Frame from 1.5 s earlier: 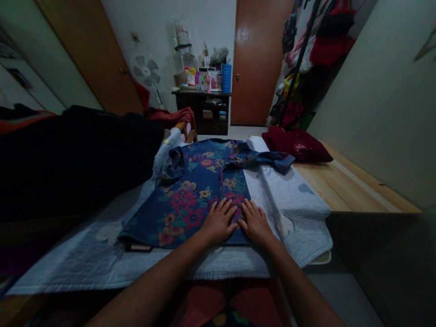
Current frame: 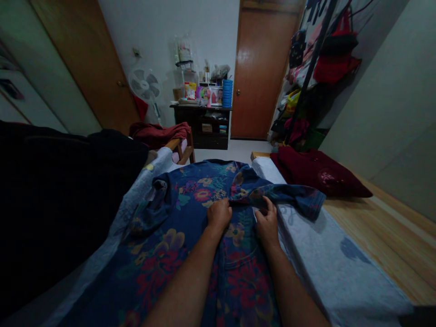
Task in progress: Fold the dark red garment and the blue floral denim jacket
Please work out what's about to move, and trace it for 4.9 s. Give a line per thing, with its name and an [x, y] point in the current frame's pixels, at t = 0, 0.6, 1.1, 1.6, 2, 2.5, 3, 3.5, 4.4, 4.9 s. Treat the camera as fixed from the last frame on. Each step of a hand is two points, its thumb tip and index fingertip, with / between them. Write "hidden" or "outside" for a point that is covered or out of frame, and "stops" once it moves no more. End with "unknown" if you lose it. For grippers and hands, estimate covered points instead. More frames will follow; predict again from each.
blue floral denim jacket: [198, 232] [193, 229] [195, 227] [196, 225] [194, 225] [193, 226] [193, 225] [193, 225] [201, 221] [202, 217]
left hand: [229, 208]/[229, 208] [226, 194]/[223, 187] [225, 196]/[230, 193] unknown
right hand: [258, 210]/[263, 197] [239, 196]/[235, 188] [229, 214]/[222, 212] [241, 207]/[236, 206] [237, 212]/[233, 201] [237, 212]/[233, 201] [234, 209]/[234, 199] [235, 204]/[237, 193] [242, 204]/[239, 196] [244, 206]/[239, 196]

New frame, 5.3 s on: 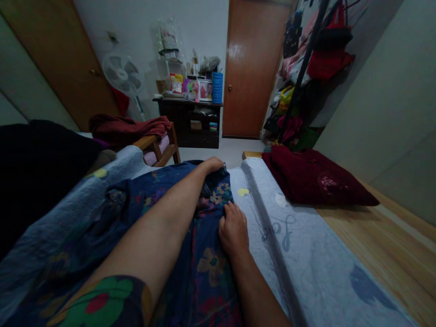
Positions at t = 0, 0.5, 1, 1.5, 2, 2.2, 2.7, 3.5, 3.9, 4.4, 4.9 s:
blue floral denim jacket: [174, 238] [175, 236] [174, 235] [176, 235] [175, 236] [174, 237] [174, 236] [169, 241] [168, 245] [165, 256] [151, 263]
right hand: [224, 218]/[224, 205] [215, 220]/[221, 204] [217, 219]/[224, 204] [217, 219]/[226, 204] [218, 219]/[227, 204] [219, 219]/[227, 204] [219, 220]/[227, 204] [228, 219]/[228, 206] [225, 219]/[229, 205] [213, 222]/[211, 207] [197, 233]/[206, 210]

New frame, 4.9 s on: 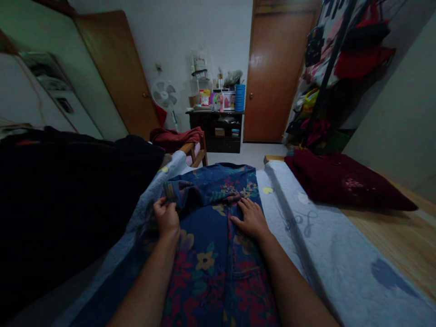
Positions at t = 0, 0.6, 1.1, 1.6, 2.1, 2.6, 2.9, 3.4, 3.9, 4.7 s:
left hand: [176, 201]/[168, 196] [171, 200]/[170, 193] [178, 196]/[163, 185] [167, 192]/[167, 186] [172, 192]/[170, 196] [175, 193]/[156, 179] [166, 191]/[152, 180] [176, 199]/[176, 187] [188, 211]/[196, 204] [186, 201]/[190, 197]
right hand: [231, 217]/[237, 202] [232, 214]/[237, 203] [228, 203]/[238, 197] [239, 203]/[233, 196] [234, 203]/[234, 198] [236, 203]/[234, 197] stops

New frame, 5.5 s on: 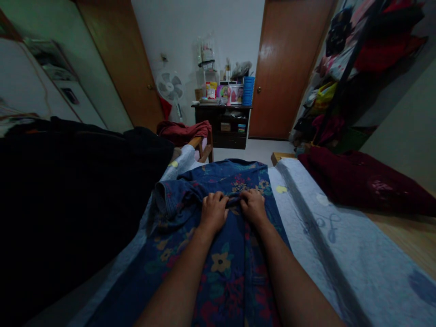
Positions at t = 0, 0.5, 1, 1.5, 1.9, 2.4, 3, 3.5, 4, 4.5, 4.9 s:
left hand: [226, 209]/[229, 201] [220, 203]/[225, 201] [225, 208]/[232, 205] [231, 209]/[237, 208] [231, 209]/[237, 208] [228, 210]/[235, 208] [230, 212]/[239, 205] [230, 211]/[237, 203] [227, 208]/[232, 207] [227, 204]/[229, 202] [212, 200]/[216, 196]
right hand: [243, 200]/[239, 198] [249, 192]/[244, 198] [245, 194]/[242, 195] [232, 181]/[227, 175] [231, 177]/[228, 178] [232, 179]/[227, 174] [242, 177]/[245, 171] [255, 193]/[250, 187] [252, 207]/[254, 196] [238, 205]/[234, 200] [241, 202]/[237, 202]

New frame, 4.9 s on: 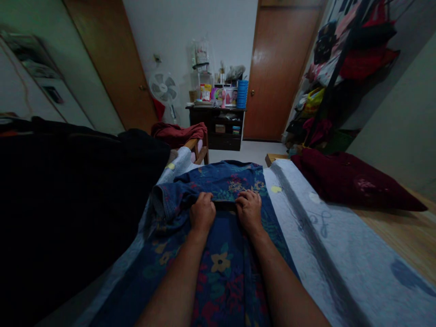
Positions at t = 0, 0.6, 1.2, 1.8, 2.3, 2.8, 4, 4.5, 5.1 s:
blue floral denim jacket: [215, 233] [216, 234] [216, 236] [214, 236] [214, 238] [212, 241] [204, 249] [205, 251] [203, 254]
left hand: [210, 202]/[214, 198] [219, 203]/[224, 199] [209, 212]/[215, 207] [192, 211]/[194, 203] [187, 198]/[192, 202] [171, 212]/[178, 205] [174, 215]/[176, 208] [169, 219]/[171, 211] [168, 218]/[170, 210]
right hand: [238, 202]/[234, 203] [233, 204]/[229, 202] [233, 206]/[227, 201] [232, 205]/[228, 201] [227, 210]/[218, 206] [225, 212]/[223, 212] [216, 225]/[212, 220] [217, 227]/[214, 230] [202, 231]/[198, 223]

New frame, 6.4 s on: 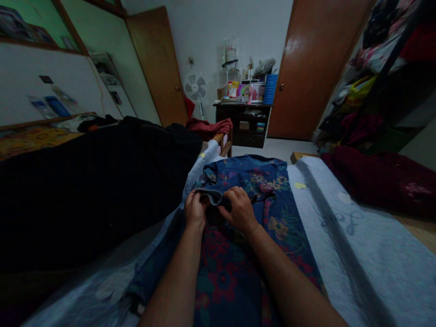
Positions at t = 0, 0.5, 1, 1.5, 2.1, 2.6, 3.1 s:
right hand: [220, 205]/[222, 199] [218, 207]/[221, 200] [220, 207]/[217, 203] [220, 205]/[220, 201] [225, 202]/[227, 201] [232, 196]/[235, 196] [232, 196]/[235, 196]

